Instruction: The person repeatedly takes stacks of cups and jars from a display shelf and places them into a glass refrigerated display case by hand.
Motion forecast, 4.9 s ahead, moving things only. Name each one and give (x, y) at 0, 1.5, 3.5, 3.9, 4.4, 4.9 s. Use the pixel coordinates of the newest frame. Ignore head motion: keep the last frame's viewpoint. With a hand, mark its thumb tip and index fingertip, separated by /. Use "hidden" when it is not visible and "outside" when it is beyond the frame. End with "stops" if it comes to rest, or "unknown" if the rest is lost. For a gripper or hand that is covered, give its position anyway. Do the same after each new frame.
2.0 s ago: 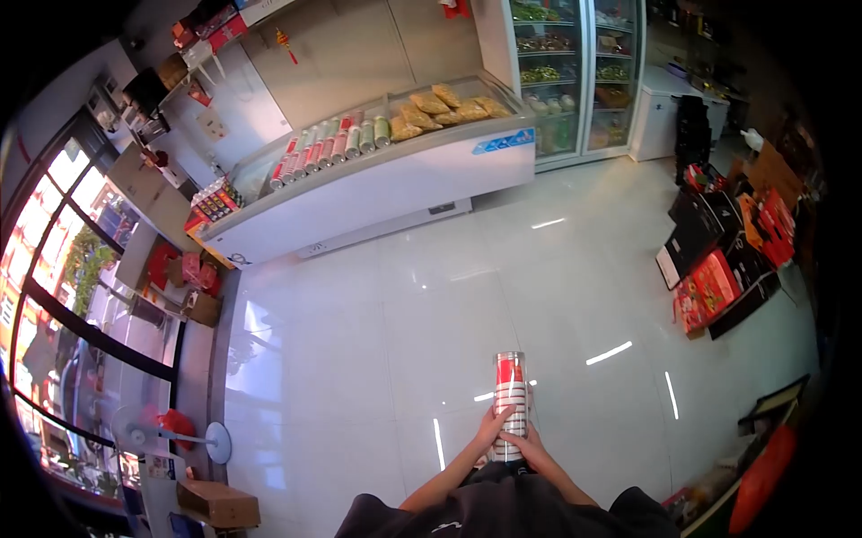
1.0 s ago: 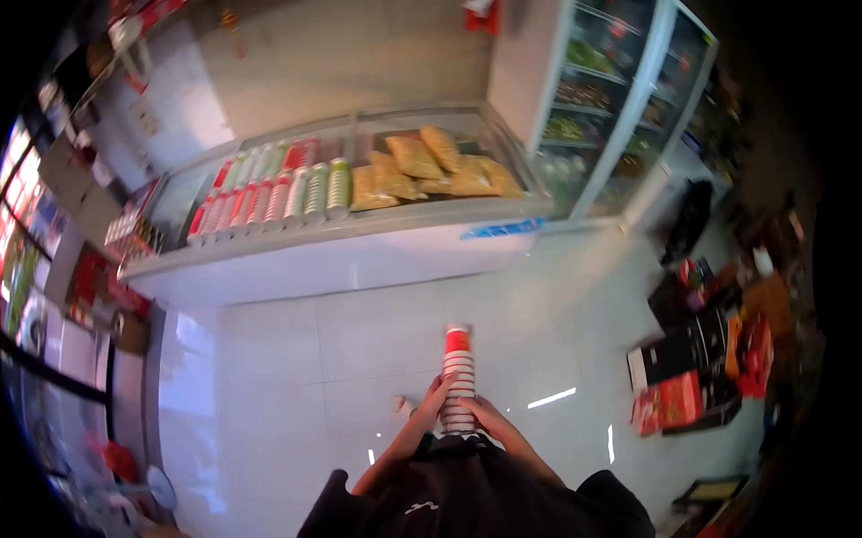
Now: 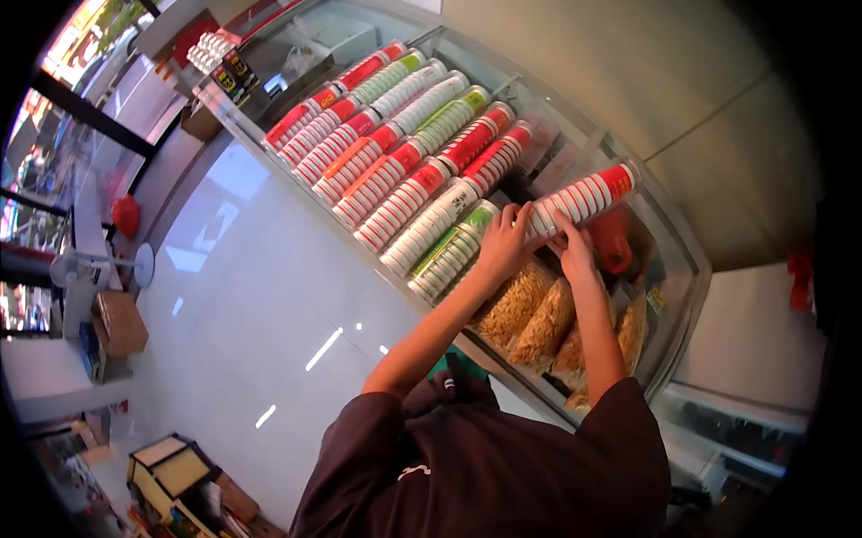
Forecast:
left hand: (540, 242)/(527, 206) (359, 477)/(360, 473) outside outside outside outside
right hand: (558, 217)/(560, 213) (352, 457)/(339, 446) (254, 511)/(258, 505) outside outside outside

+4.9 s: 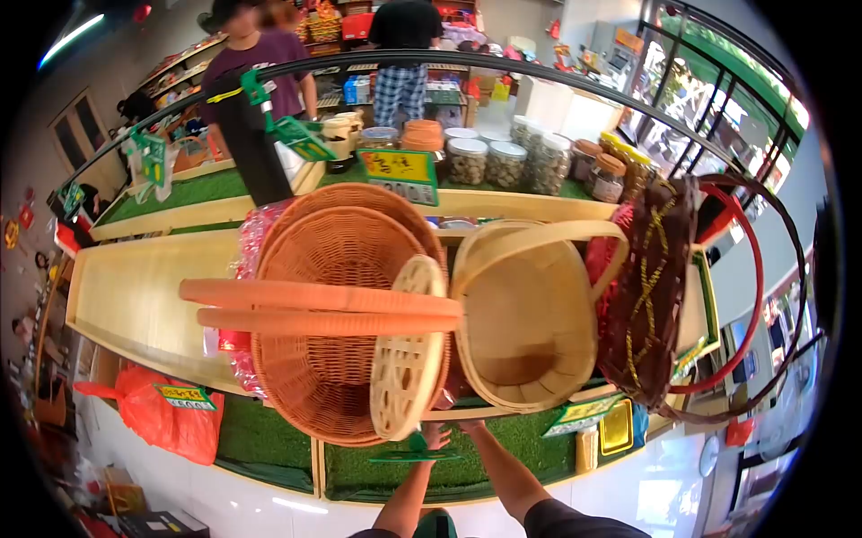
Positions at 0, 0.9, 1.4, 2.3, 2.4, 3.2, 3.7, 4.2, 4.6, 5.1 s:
right hand: (446, 417)/(453, 412) outside unknown

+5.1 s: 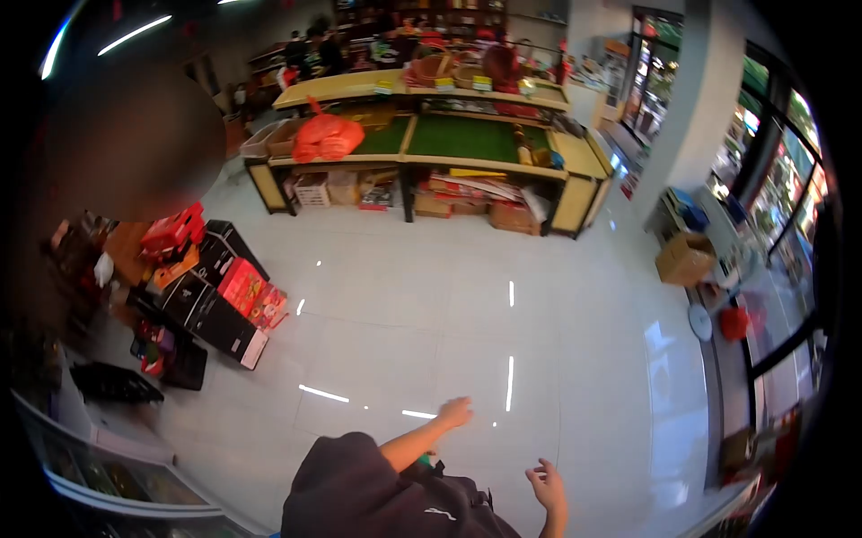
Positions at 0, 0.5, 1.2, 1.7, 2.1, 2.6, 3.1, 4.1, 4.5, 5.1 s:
amber jar with black lid: hidden hidden (530, 147) (530, 147) (530, 147) (530, 147) (530, 147) (532, 151) (522, 154) (517, 167)
left hand: (470, 416)/(468, 406) (347, 446)/(344, 457) (445, 233)/(443, 235) (422, 260)/(416, 269) (471, 195)/(466, 200) (517, 173)/(513, 176) (530, 160)/(518, 156) (525, 158)/(515, 156) (516, 142)/(516, 153) (524, 157)/(513, 166)
right hand: (533, 474)/(544, 463) (532, 450)/(533, 458) (498, 233)/(500, 235) (547, 298)/(545, 307) (525, 233)/(527, 238) (532, 171)/(533, 176) (528, 152)/(535, 156) (528, 145)/(532, 147) (517, 148)/(515, 153) (514, 164)/(508, 169)

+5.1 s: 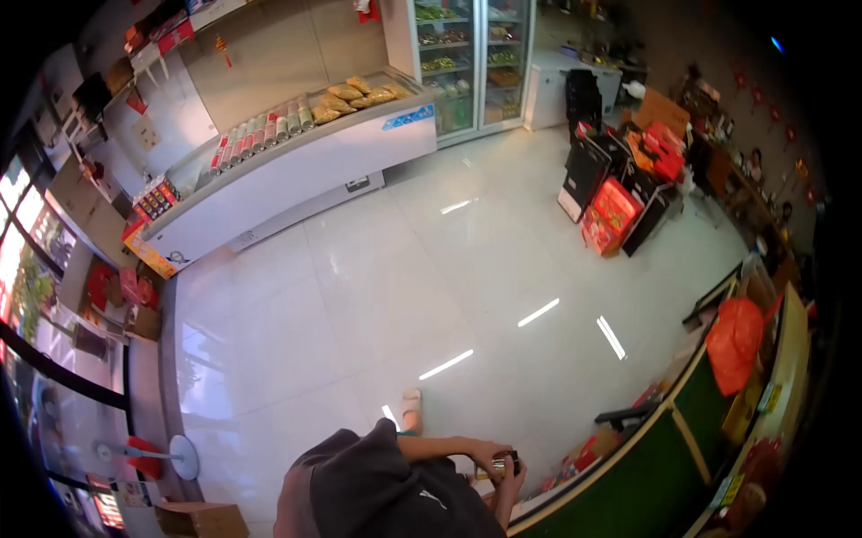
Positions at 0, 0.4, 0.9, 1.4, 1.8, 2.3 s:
amber jar with black lid: (502, 464) (435, 349) (384, 259) (316, 213) (262, 197) (226, 194)
left hand: (498, 480)/(512, 460) (431, 369)/(437, 341) (390, 272)/(383, 254) (322, 212)/(313, 208) (268, 197)/(259, 194) (231, 194)/(220, 194)
right hand: (510, 457)/(517, 457) (429, 341)/(444, 339) (376, 251)/(388, 249) (307, 213)/(316, 205) (260, 197)/(263, 192) (224, 193)/(226, 188)

